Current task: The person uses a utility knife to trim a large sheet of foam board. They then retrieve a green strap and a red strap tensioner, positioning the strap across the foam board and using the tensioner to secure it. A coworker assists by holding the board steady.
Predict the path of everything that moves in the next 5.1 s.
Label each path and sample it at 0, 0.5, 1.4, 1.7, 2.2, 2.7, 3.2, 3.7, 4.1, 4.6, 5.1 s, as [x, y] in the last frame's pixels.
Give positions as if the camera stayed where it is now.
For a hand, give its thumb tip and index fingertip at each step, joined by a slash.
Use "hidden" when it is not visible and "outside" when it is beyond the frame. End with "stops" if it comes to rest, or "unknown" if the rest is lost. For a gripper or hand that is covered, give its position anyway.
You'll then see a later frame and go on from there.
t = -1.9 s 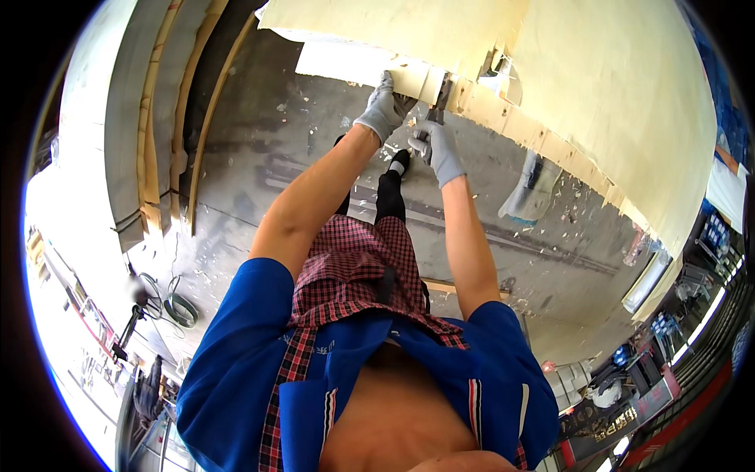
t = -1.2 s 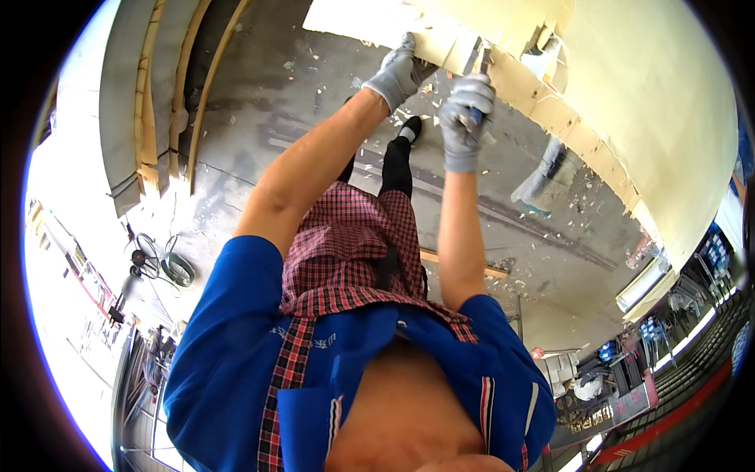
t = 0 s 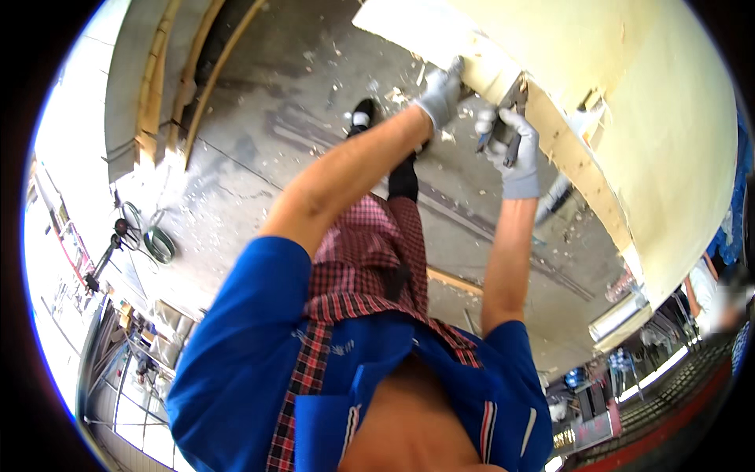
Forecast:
dark metal pliers: [511, 112] [451, 182] [523, 105] [496, 146] [507, 112] [510, 98] [512, 122] [501, 232] [544, 228] [699, 191] [679, 163]
left hand: [459, 54]/[469, 58] [458, 55]/[466, 61] [466, 59]/[474, 60] [465, 57]/[473, 58] [466, 56]/[474, 58] [466, 55]/[472, 59] [448, 46]/[458, 51] [440, 43]/[453, 48] [486, 90]/[487, 90] [555, 5]/outside [547, 8]/outside
right hand: [502, 106]/[488, 106] [446, 189]/[440, 186] [532, 115]/[523, 115] [492, 142]/[479, 139] [500, 111]/[492, 115] [504, 95]/[494, 95] [514, 150]/[500, 145] [490, 229]/[481, 226] [531, 233]/[529, 223] [679, 190]/[692, 200] [659, 173]/[676, 184]

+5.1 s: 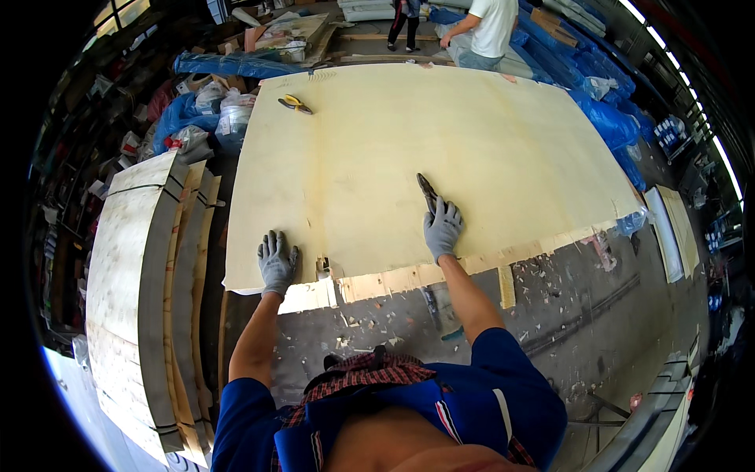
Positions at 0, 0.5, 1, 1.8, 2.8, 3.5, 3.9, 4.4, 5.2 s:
left hand: [295, 248]/[279, 232] [280, 236]/[261, 222] stops

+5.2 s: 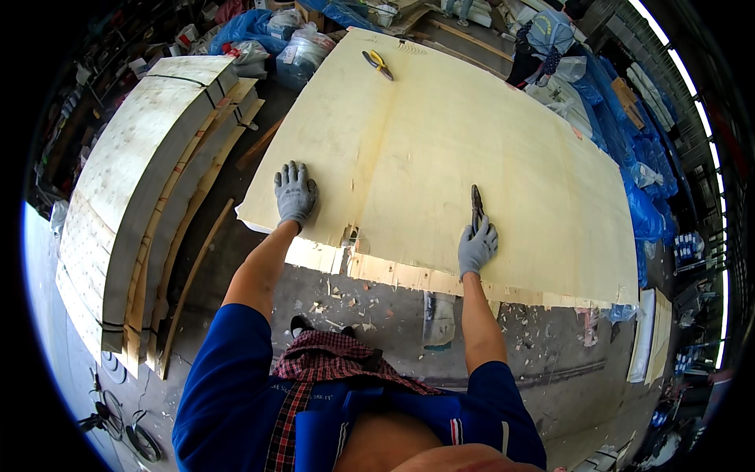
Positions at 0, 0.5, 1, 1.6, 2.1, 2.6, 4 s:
dark metal pliers: [477, 206] [477, 207] [476, 206] [506, 215] [507, 224] stops
right hand: [471, 228]/[488, 217] [471, 228]/[489, 217] [472, 228]/[488, 219] [499, 231]/[516, 233] [488, 262]/[507, 267] [487, 261]/[505, 265] unknown

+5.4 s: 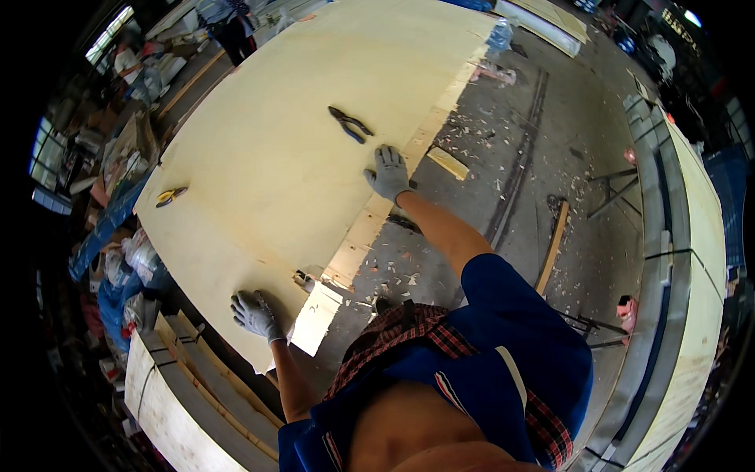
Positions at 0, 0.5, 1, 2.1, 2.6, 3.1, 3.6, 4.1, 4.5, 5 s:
left hand: [257, 292]/[238, 293] [290, 291]/[269, 290] [489, 282]/[494, 278] [496, 398]/[494, 396] outside outside outside outside outside outside
right hand: [368, 171]/[379, 150] [522, 348]/[524, 352] [456, 387]/[452, 387] outside outside outside outside outside outside outside

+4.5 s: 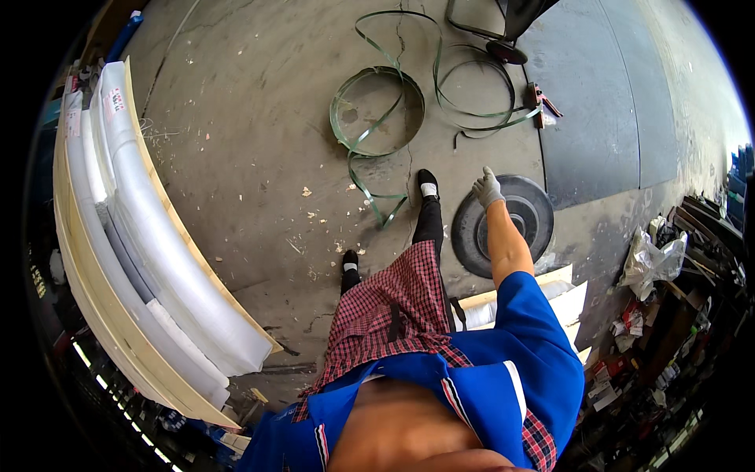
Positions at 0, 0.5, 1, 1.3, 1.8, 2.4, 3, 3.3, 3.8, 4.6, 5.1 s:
green plastic strap: [377, 112] [391, 108] [366, 159] [374, 201] [362, 201] [359, 166] [433, 110] [437, 111] [436, 110] [396, 160] [387, 381]
red strap tensioner: [541, 105] [541, 105] [541, 105] [541, 105] [541, 105] [541, 105] [539, 99] [534, 100] [528, 108] [556, 175] [388, 265]
left hand: [287, 346]/[289, 344] [337, 329]/[335, 328] [317, 274]/[336, 260] [295, 362]/[305, 360] [295, 409]/[298, 408] [423, 219]/[428, 221] [559, 171]/[555, 178] [562, 162]/[559, 170] [558, 164]/[552, 170] [293, 305]/[331, 258] outside
right hand: [485, 165]/[480, 172] [516, 104]/[504, 101] [352, 319]/[366, 329] [380, 355]/[380, 342] [423, 212]/[430, 190] [524, 173]/[528, 175] [537, 115]/[546, 115] [531, 112]/[546, 100] [524, 111]/[524, 119] [565, 166]/[548, 179] [400, 265]/[404, 287]

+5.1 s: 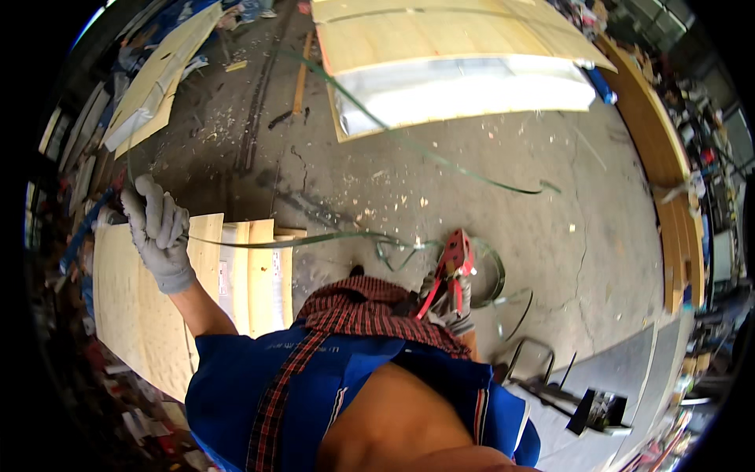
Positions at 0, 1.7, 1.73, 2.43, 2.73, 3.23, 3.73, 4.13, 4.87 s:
green plastic strap: [342, 236] [159, 83] [158, 84] [156, 74] [158, 51] [173, 27] [165, 33] [174, 15] outside
red strap tensioner: [452, 269] [383, 9] [384, 13] [415, 25] [378, 2] outside [243, 14] [251, 6] outside
left hand: [129, 198]/[145, 185] [143, 112]/[150, 101] [142, 113]/[149, 102] [155, 78]/[164, 72] [156, 55]/[164, 51] [163, 30]/[169, 26] [148, 32]/[153, 27] [154, 16]/[159, 11] outside
right hand: [464, 278]/[435, 275] [379, 15]/[393, 9] [381, 18]/[395, 11] [394, 26]/[411, 25] outside/[372, 0] outside [241, 11]/[240, 18] [247, 5]/[248, 10] outside

